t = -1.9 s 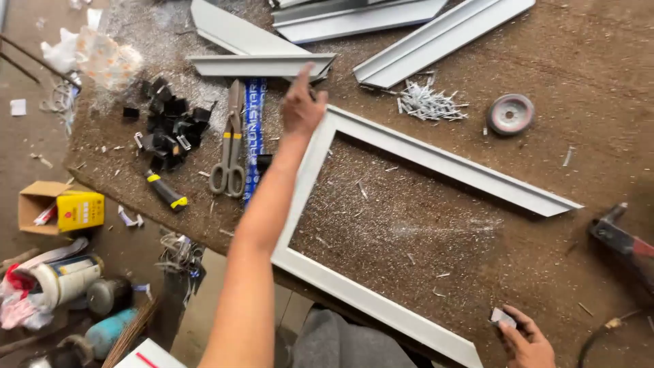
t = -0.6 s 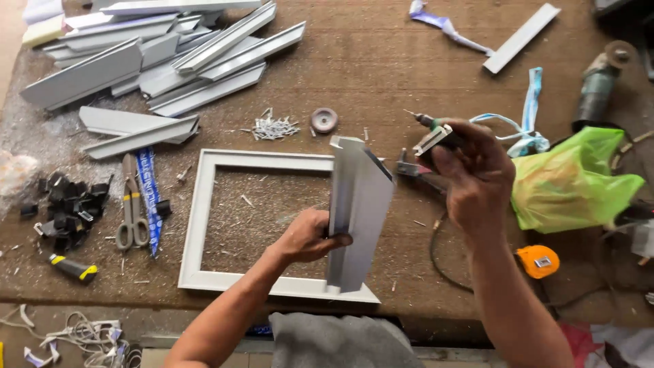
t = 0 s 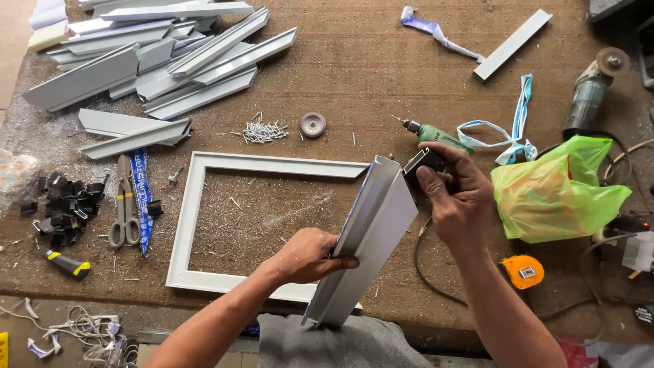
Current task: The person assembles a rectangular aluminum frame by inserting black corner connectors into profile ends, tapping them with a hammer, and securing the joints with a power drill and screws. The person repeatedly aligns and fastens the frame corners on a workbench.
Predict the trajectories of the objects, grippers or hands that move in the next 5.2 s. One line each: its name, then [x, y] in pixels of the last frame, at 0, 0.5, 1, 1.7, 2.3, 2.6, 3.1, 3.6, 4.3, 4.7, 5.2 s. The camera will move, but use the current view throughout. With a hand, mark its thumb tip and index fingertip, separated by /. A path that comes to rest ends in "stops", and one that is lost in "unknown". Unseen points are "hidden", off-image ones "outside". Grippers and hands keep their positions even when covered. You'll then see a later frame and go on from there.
short mitered aluminum profile: [363, 240] [369, 236] [368, 239] [360, 246] [361, 241] [362, 242] [353, 245] [354, 252] [356, 256] [363, 253] [370, 251]
black corner connector: [422, 169] [432, 166] [425, 169] [409, 178] [412, 181] [416, 183] [435, 180] [433, 187] [432, 200] [427, 195] [429, 193]
left hand: [359, 260]/[331, 258] [366, 255]/[335, 253] [365, 255]/[334, 256] [356, 267]/[327, 264] [358, 263]/[329, 260] [359, 264]/[332, 260] [344, 271]/[338, 266] [345, 277]/[339, 275] [352, 281]/[341, 277] [356, 274]/[346, 271] [364, 273]/[348, 268]
right hand: [424, 170]/[426, 149] [433, 166]/[431, 149] [421, 173]/[422, 156] [404, 171]/[399, 155] [421, 181]/[404, 162] [416, 182]/[412, 165] [453, 184]/[457, 167] [440, 201]/[450, 181] [432, 213]/[431, 181] [423, 208]/[434, 176] [427, 204]/[438, 177]

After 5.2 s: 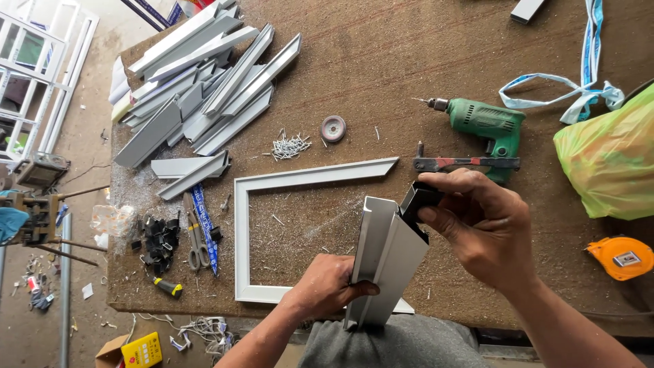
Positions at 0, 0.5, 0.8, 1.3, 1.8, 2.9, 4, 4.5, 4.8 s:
short mitered aluminum profile: [384, 263] [383, 264] [383, 259] [383, 258] [371, 257] [377, 256] [409, 209] [400, 213] [404, 220]
black corner connector: [418, 202] [411, 203] [410, 197] [405, 195] [390, 202] [399, 196] [395, 178] [383, 170] [385, 174]
left hand: [379, 288]/[368, 281] [377, 286]/[363, 281] [377, 282]/[360, 279] [378, 278]/[364, 279] [372, 279]/[356, 280] [376, 276]/[355, 276] [360, 200]/[348, 135] [382, 174]/[373, 142] [382, 173]/[378, 156]
right hand: [419, 216]/[426, 182] [412, 216]/[408, 185] [420, 202]/[403, 170] [406, 206]/[393, 174] [392, 207]/[378, 177] [407, 199]/[389, 174] [406, 228]/[403, 208] [408, 233]/[402, 206] [412, 234]/[409, 218]

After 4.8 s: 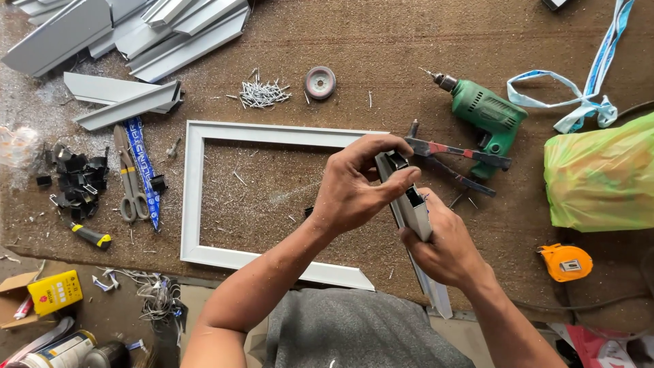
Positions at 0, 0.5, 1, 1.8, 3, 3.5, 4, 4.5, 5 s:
short mitered aluminum profile: [412, 223] [395, 209] [376, 187] [391, 165] [416, 176] [444, 185] [451, 179] [457, 181] [456, 186]
black corner connector: [399, 166] [390, 186] [367, 181] [387, 168] [431, 173] [468, 178] [473, 172] [478, 175] [444, 182]
red and black hand rivet gun: [456, 158] [456, 158] [452, 156] [506, 229] [569, 259] [532, 221] [587, 224] [547, 220] [532, 222]
left hand: [412, 173]/[410, 150] [407, 209]/[380, 124] [384, 191]/[367, 174] [392, 176]/[377, 163] [440, 179]/[436, 162] [476, 184]/[475, 171] [480, 177]/[478, 166] [492, 183]/[485, 169] [486, 186]/[485, 173]
right hand: [407, 231]/[405, 212] [389, 229]/[388, 218] [432, 184]/[444, 142] [477, 271]/[530, 195] [524, 300]/[589, 225] [529, 251]/[549, 189] [554, 254]/[627, 198] [535, 261]/[576, 190] [530, 263]/[548, 191]

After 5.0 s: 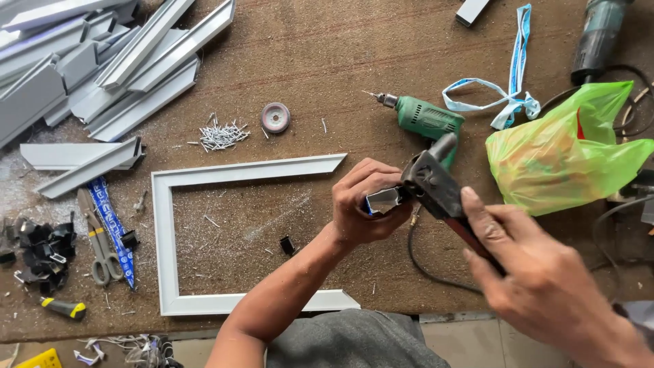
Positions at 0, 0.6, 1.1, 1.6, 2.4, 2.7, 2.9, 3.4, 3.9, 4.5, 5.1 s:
short mitered aluminum profile: [388, 199] [343, 209] [340, 212] [348, 211] [369, 202] [368, 203] [370, 202] [375, 208] [376, 213] [332, 173] [361, 237]
black corner connector: [375, 198] [339, 212] [340, 217] [348, 216] [388, 194] [387, 193] [387, 193] [392, 197] [361, 151] [325, 97] [340, 167]
red and black hand rivet gun: [462, 220] [463, 243] [406, 237] [413, 236] [440, 218] [437, 224] [443, 218] [460, 231] [440, 235] [428, 225] [443, 261]
left hand: [414, 195]/[410, 184] [339, 222]/[337, 204] [340, 227]/[336, 211] [349, 224]/[345, 210] [393, 195]/[387, 178] [391, 199]/[385, 184] [397, 196]/[387, 181] [400, 200]/[392, 186] [398, 204]/[396, 192] [295, 110]/[306, 128] [393, 169]/[379, 186]
right hand: [469, 257]/[465, 190] [455, 283]/[459, 217] [413, 271]/[420, 215] [419, 267]/[421, 211] [451, 252]/[453, 187] [446, 257]/[440, 192] [450, 250]/[450, 212] [471, 268]/[480, 203] [443, 267]/[449, 203] [427, 251]/[435, 211] [459, 196]/[407, 129]

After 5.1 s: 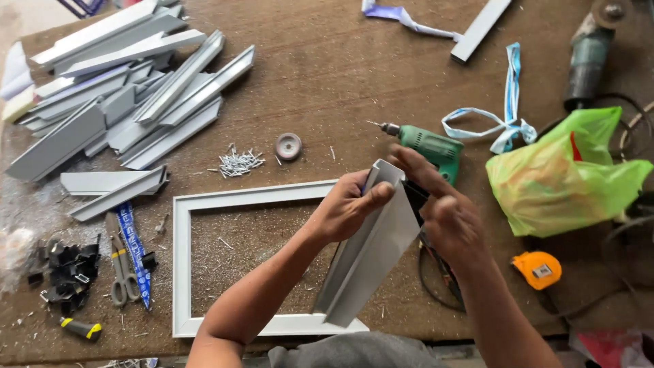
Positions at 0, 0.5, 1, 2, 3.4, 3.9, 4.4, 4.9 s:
short mitered aluminum profile: [368, 243] [291, 260] [286, 246] [285, 244] [291, 245] [292, 244] [289, 242] [287, 238]
black corner connector: [350, 187] [357, 218] [342, 220] [342, 217] [352, 225] [352, 226] [344, 225] [346, 221]
red and black hand rivet gun: [441, 261] [434, 242] [425, 263] [366, 229] [389, 261] [383, 262] [413, 210] [415, 214]
left hand: [396, 182]/[384, 198] [339, 245]/[350, 215] [325, 231]/[324, 227] [325, 225]/[327, 224] [352, 232]/[336, 210] [352, 235]/[335, 211] [325, 253]/[316, 211] [312, 239]/[321, 225]
right hand: [451, 200]/[407, 146] [408, 238]/[432, 212] [405, 284]/[412, 250] [372, 245]/[359, 221] [379, 259]/[382, 235] [375, 261]/[378, 236] [404, 220]/[409, 195] [374, 231]/[376, 214]

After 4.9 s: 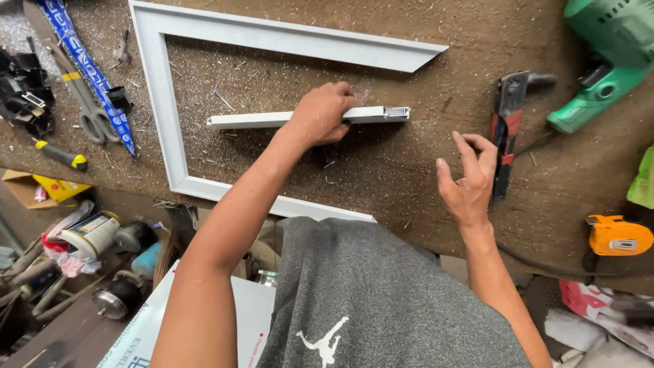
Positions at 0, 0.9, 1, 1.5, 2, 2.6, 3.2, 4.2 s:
short mitered aluminum profile: [308, 118] [303, 107] [303, 114] [296, 73] [314, 147] [316, 121] [322, 131] [333, 143]
black corner connector: [396, 112] [394, 97] [394, 105] [306, 115] [214, 125] [224, 100] [226, 110] [260, 126]
black corner connector: hidden [317, 146] [316, 142] [472, 181] [442, 187] [434, 151] [447, 149] [459, 165]
left hand: [342, 127]/[359, 109] [327, 117]/[331, 82] [326, 122]/[330, 87] [304, 84]/[289, 66] [291, 121]/[266, 147] [376, 163]/[389, 109] [389, 157]/[397, 127] [394, 149]/[394, 164]
right hand: [440, 158]/[454, 133] [322, 179]/[308, 166] [322, 176]/[307, 162] [455, 172]/[461, 167] [440, 185]/[450, 163] [437, 153]/[449, 143] [453, 150]/[457, 142] [463, 170]/[464, 162]

